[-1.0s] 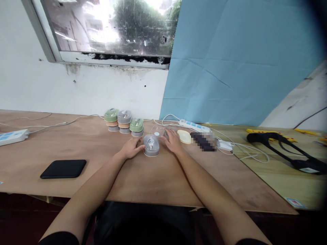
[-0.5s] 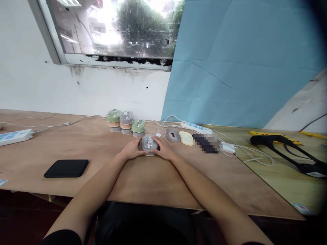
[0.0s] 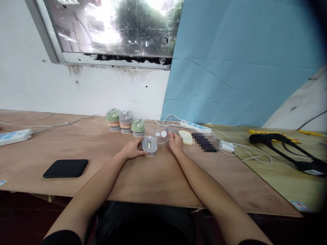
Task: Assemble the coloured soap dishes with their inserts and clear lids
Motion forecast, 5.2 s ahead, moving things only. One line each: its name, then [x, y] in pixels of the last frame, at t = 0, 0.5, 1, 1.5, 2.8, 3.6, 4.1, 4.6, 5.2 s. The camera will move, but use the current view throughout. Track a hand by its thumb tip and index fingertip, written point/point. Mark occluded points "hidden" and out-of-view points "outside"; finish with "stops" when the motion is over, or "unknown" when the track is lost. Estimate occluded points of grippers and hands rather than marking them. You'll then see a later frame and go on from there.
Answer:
clear plastic lid: [157, 137] [165, 134] [160, 132] [160, 131] [156, 132] stops
grey soap dish: [149, 146] [149, 146] [150, 146] [149, 146] [150, 145] [146, 144] [144, 147] [143, 144] [146, 137]
left hand: [147, 154]/[145, 137] [147, 154]/[145, 140] [147, 154]/[146, 141] [148, 153]/[146, 141] [148, 153]/[146, 141] [147, 151]/[143, 144] [146, 158]/[144, 139] [143, 154]/[140, 134] [144, 152]/[136, 128]

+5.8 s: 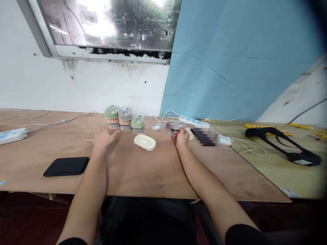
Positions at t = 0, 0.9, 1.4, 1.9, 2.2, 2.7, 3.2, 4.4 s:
left hand: [119, 131]/[107, 130] [109, 134]/[97, 137] [145, 143]/[139, 135] [147, 145]/[139, 136] [142, 142]/[135, 138] [146, 149]/[142, 140] stops
right hand: [183, 126]/[180, 130] [179, 127]/[178, 132] [178, 126]/[176, 133] [176, 126]/[174, 133] [176, 126]/[175, 133] [181, 128]/[183, 126] [173, 130]/[180, 126] [173, 129]/[178, 128]

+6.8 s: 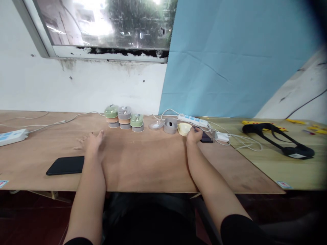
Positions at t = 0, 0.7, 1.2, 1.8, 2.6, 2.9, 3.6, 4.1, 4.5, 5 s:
green soap dish: [137, 122] [137, 122] [137, 122] [137, 122] [136, 121] [138, 121] [141, 143] [146, 144] [148, 149] [148, 149]
clear plastic lid: [137, 118] [137, 118] [137, 118] [137, 118] [137, 117] [139, 117] [141, 137] [157, 129] [152, 131] [154, 125]
right hand: [193, 129]/[195, 128] [191, 128]/[194, 127] [190, 128]/[192, 127] [179, 125]/[180, 123] [136, 125]/[138, 117] [139, 126]/[141, 118] [147, 145]/[146, 137] [164, 129]/[165, 125] [161, 133]/[158, 133] [153, 128]/[155, 120]

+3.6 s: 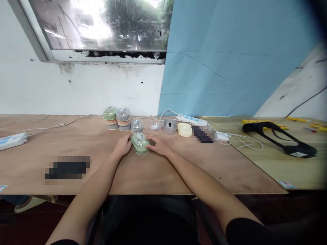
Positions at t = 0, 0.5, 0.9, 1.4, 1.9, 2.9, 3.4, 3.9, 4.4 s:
green soap dish: [140, 144] [145, 145] [147, 150] stops
clear plastic lid: [140, 139] [156, 130] [151, 133] [153, 126] stops
left hand: [130, 141]/[133, 133] [134, 141]/[136, 135] [136, 141]/[136, 136] [136, 141]/[137, 137] [137, 141]/[137, 138] [137, 141]/[137, 138] [137, 141]/[138, 138] [140, 141]/[139, 138] [142, 145]/[140, 137]
right hand: [146, 147]/[145, 139] [163, 130]/[164, 125] [160, 134]/[157, 134] [152, 129]/[154, 121] [157, 130]/[153, 126] stops

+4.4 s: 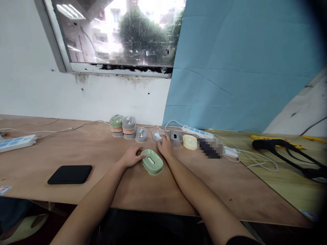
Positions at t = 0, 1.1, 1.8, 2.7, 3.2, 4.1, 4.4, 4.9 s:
green soap dish: [152, 162] [145, 147] [151, 142] [176, 132] [174, 137] [176, 134] stops
cream soap dish insert: [151, 161] hidden [144, 147] [147, 148] stops
left hand: [146, 155]/[144, 147] [150, 156]/[145, 142] [150, 158]/[138, 136] [150, 160]/[141, 136] stops
right hand: [160, 141]/[159, 135] [151, 159]/[150, 154] [159, 151]/[157, 144] [181, 138]/[179, 138] [171, 142]/[172, 139] [176, 138]/[174, 138] [178, 137]/[177, 135] [177, 138]/[179, 137]

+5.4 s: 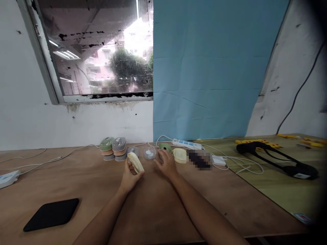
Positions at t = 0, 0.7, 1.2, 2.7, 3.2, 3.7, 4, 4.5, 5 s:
cream soap dish insert: [135, 163] [180, 144] [180, 153] stops
grey soap dish: [132, 153] [132, 153] [132, 153] [140, 176] [140, 178] stops
clear plastic lid: [133, 150] [133, 150] [133, 150] [140, 168] [140, 171] [141, 164] [142, 157] [142, 155] [149, 153]
left hand: [141, 170]/[127, 157] [140, 169]/[138, 164] [141, 173]/[141, 169] [142, 169]/[140, 162] [139, 166]/[138, 162] [136, 164]/[138, 160] [137, 164]/[137, 163] [135, 161]/[134, 157] [137, 164]/[136, 159]
right hand: [156, 160]/[157, 151] [179, 151]/[183, 146] [183, 152]/[191, 149] [153, 162]/[153, 159] [142, 185]/[139, 165] [148, 165]/[146, 161] [149, 165]/[149, 153] [148, 165]/[145, 163] [155, 156]/[151, 150]

